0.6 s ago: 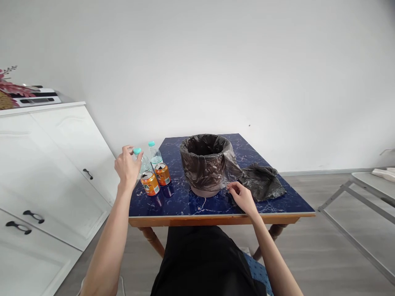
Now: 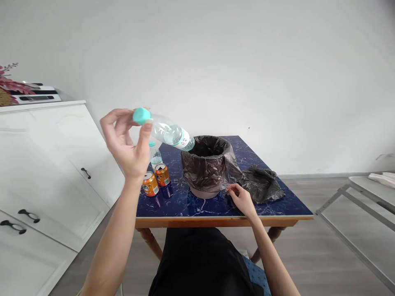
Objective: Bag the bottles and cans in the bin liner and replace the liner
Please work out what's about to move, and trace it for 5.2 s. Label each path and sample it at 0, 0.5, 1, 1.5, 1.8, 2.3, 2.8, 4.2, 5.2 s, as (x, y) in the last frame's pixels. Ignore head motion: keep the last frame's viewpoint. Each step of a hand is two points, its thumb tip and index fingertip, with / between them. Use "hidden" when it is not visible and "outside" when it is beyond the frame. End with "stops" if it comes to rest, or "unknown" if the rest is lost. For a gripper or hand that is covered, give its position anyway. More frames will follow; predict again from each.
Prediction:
clear plastic bottle with teal cap: (167, 132) (196, 150) hidden hidden hidden hidden hidden hidden hidden
clear plastic bottle with teal cap: (156, 158) (156, 158) (156, 158) (156, 158) (156, 157) (159, 132) (197, 141) hidden hidden
orange soda can: (162, 175) (162, 175) (162, 175) (162, 175) (162, 175) (162, 175) (162, 175) (163, 166) (200, 156)
left hand: (155, 126)/(131, 114) (194, 135)/(185, 122) (156, 135)/(155, 131) (155, 147)/(157, 144) (155, 147)/(158, 143) (155, 126)/(155, 119) (204, 135)/(208, 123) (166, 165)/(162, 154) (195, 145)/(186, 125)

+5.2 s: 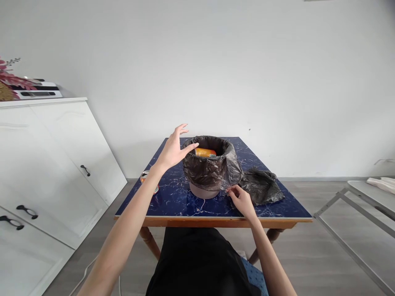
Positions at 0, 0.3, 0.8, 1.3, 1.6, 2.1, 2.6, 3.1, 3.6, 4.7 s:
orange soda can: (148, 182) (148, 182) (151, 184) (151, 183) (151, 182) (151, 157) (179, 131) (210, 152) stops
translucent black bin liner: (209, 166) (209, 166) (209, 166) (209, 166) (209, 166) (209, 166) (209, 166) (209, 166) (209, 166) (210, 151)
left hand: (197, 145)/(189, 125) (179, 140)/(174, 127) (161, 176)/(154, 166) (152, 183)/(150, 168) (152, 179)/(150, 165) (154, 158)/(145, 139) (183, 140)/(169, 117) (193, 145)/(184, 126) (177, 155)/(175, 154) (178, 134)/(174, 129)
right hand: (230, 191)/(228, 192) (230, 191)/(228, 192) (230, 191)/(228, 192) (231, 191)/(228, 192) (231, 191)/(228, 192) (230, 191)/(228, 192) (230, 191)/(228, 192) (230, 191)/(227, 191) (230, 191)/(228, 191) (250, 137)/(249, 135)

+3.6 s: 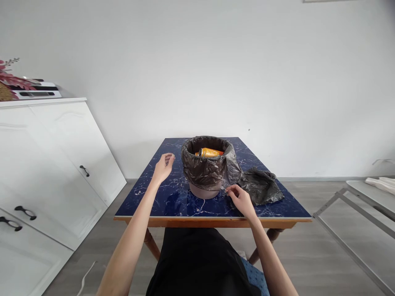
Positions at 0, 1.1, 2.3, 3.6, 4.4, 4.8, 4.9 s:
translucent black bin liner: (208, 166) (210, 151) (209, 145) (209, 146) (209, 149) (207, 153) (206, 153)
left hand: (176, 155)/(175, 155) (178, 134)/(173, 129) (176, 148)/(182, 147) (207, 130)/(205, 138) (163, 139)/(167, 141) (152, 153)/(161, 149) (159, 154)/(169, 151)
right hand: (229, 191)/(227, 191) (249, 137)/(248, 135) (233, 157)/(227, 148) (212, 120)/(214, 127) (266, 146)/(257, 149) (259, 167)/(258, 153) (248, 171)/(244, 156)

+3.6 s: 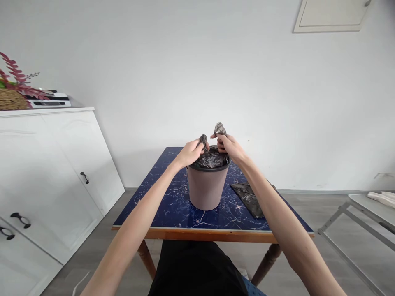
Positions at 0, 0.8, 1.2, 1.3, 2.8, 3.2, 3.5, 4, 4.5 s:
left hand: (209, 142)/(208, 149) (168, 150)/(172, 151) (156, 162)/(165, 158) (163, 163)/(172, 160) (216, 145)/(213, 152) (215, 146)/(211, 149) (206, 139)/(203, 150) (204, 153)/(208, 155) (206, 145)/(210, 142)
right hand: (214, 133)/(216, 139) (265, 158)/(257, 161) (260, 178)/(258, 164) (249, 182)/(245, 167) (200, 159)/(199, 149) (201, 162)/(199, 158) (208, 151)/(205, 154) (205, 145)/(207, 153) (198, 165)/(199, 157)

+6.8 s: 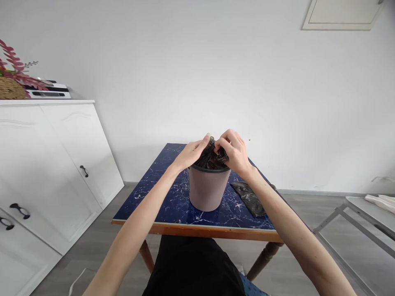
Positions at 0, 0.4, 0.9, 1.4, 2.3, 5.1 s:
translucent black bin liner: (210, 157) (209, 157) (209, 159) (203, 158) (212, 141) (251, 175)
left hand: (212, 137)/(214, 152) (208, 141)/(208, 149) (197, 141)/(195, 147) (185, 138)/(190, 139) (182, 176)/(180, 174) unknown
right hand: (223, 149)/(218, 151) (216, 153)/(211, 150) (222, 158)/(221, 152) (206, 162)/(205, 159) (219, 119)/(221, 120) (259, 201)/(265, 196)

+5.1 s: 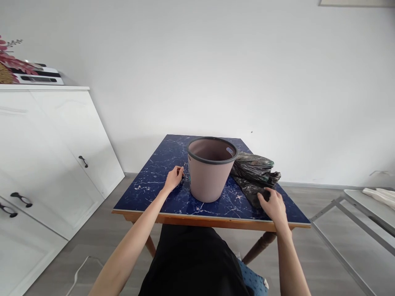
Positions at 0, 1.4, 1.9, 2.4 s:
flat crumpled black bin liner: (254, 192) (251, 198) (237, 211) (228, 213)
right hand: (259, 193)/(264, 188) (258, 219)/(251, 209) (247, 238)/(237, 236) (244, 234)/(237, 224)

